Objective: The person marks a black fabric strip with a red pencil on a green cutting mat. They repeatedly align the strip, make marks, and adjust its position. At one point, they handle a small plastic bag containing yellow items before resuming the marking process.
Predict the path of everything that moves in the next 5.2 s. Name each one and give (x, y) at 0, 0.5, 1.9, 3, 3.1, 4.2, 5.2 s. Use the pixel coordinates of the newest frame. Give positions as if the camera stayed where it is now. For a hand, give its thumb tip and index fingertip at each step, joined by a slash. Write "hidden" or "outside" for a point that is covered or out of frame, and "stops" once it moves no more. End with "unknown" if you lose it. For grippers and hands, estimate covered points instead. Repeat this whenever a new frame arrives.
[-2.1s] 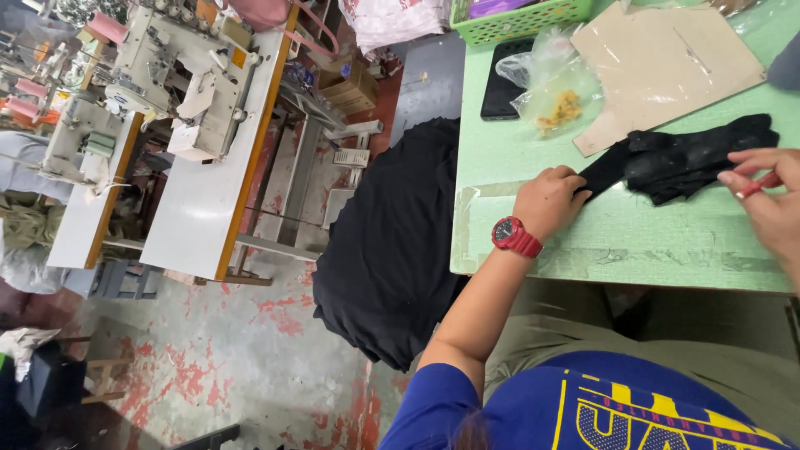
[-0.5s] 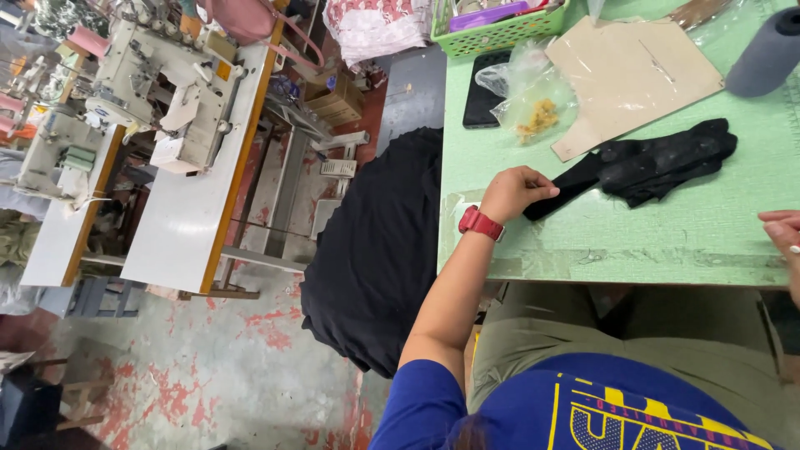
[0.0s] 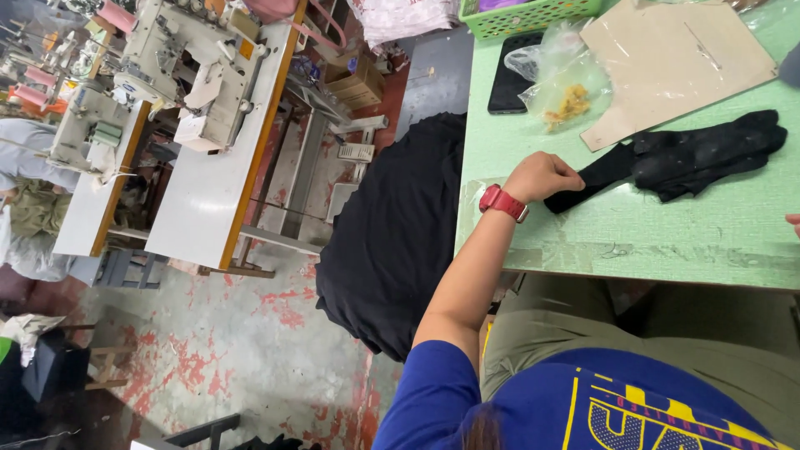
red pencil: hidden (751, 238) (780, 224) (710, 213) (647, 219) (680, 237) (784, 232)
black fabric strip: (592, 176) (591, 178) (680, 236) (660, 238) (672, 236) (660, 239) (673, 236)
left hand: (587, 186)/(583, 183) (535, 207)/(555, 198) (713, 293)/(731, 242) (611, 277)/(619, 245) (605, 277)/(613, 244) (610, 285)/(622, 249) (624, 235)/(613, 222)

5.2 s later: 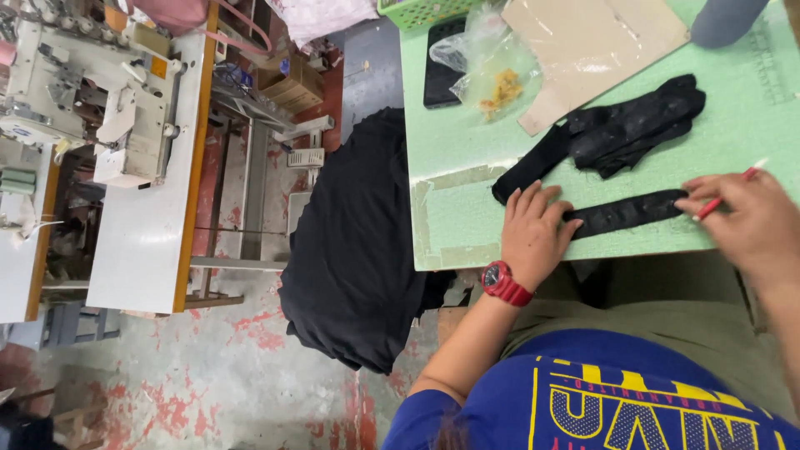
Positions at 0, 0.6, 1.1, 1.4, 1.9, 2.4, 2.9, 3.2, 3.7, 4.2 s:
red pencil: (725, 195) (708, 105) (552, 157) (557, 145) (716, 206) (721, 207) (705, 208) (746, 188) (706, 181) (690, 184)
black fabric strip: (625, 212) (614, 120) (631, 111) hidden hidden hidden hidden hidden hidden hidden
black fabric strip: (534, 162) (534, 162) (529, 172) (517, 182) (656, 221) (680, 207) (667, 213) (626, 215) (619, 211) (615, 213)
left hand: (579, 220)/(567, 208) (550, 173)/(534, 155) (515, 180)/(507, 165) (511, 194)/(486, 160) (634, 227)/(632, 225) (642, 233)/(636, 229) (637, 226)/(637, 211) (582, 231)/(585, 214) (660, 264)/(658, 207) (648, 268)/(656, 213)
right hand: (681, 202)/(693, 202) (680, 96)/(698, 91) (561, 165)/(550, 164) (540, 164)/(530, 155) (667, 220)/(698, 211) (694, 190)/(698, 189) (685, 211)/(682, 195) (717, 165)/(727, 177) (690, 170)/(698, 169) (670, 186)/(677, 187)

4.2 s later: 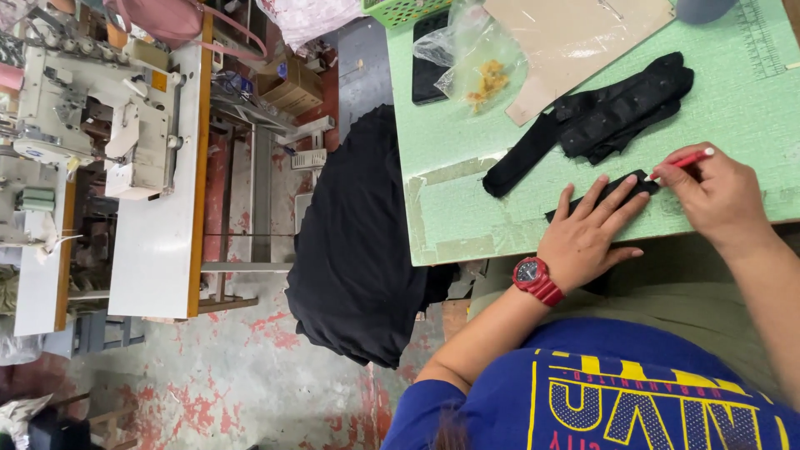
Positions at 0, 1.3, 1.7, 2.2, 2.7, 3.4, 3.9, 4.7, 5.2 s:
red pencil: (680, 164) (581, 208) (608, 192) (606, 193) (633, 190) (706, 145) (577, 129) (519, 152) (750, 167)
black fabric strip: (602, 198) (606, 200) (599, 204) (595, 207) (595, 206) (606, 187) (626, 95) hidden hidden
black fabric strip: (522, 155) (522, 155) (522, 155) (522, 155) (522, 155) (522, 155) (522, 155) (505, 180) (634, 193)
left hand: (641, 251)/(645, 195) (567, 277)/(574, 232) (568, 274)/(575, 233) (565, 273)/(571, 235) (564, 270)/(570, 233) (569, 191)/(557, 199) (444, 180)/(444, 179) (489, 189)/(472, 165) (600, 221)/(594, 195)
right hand: (659, 166)/(668, 167) (567, 214)/(570, 216) (590, 198)/(601, 199) (581, 206)/(609, 212) (610, 194)/(627, 199) (652, 161)/(670, 161) (564, 155)/(554, 145) (517, 171)/(518, 173) (707, 175)/(721, 172)

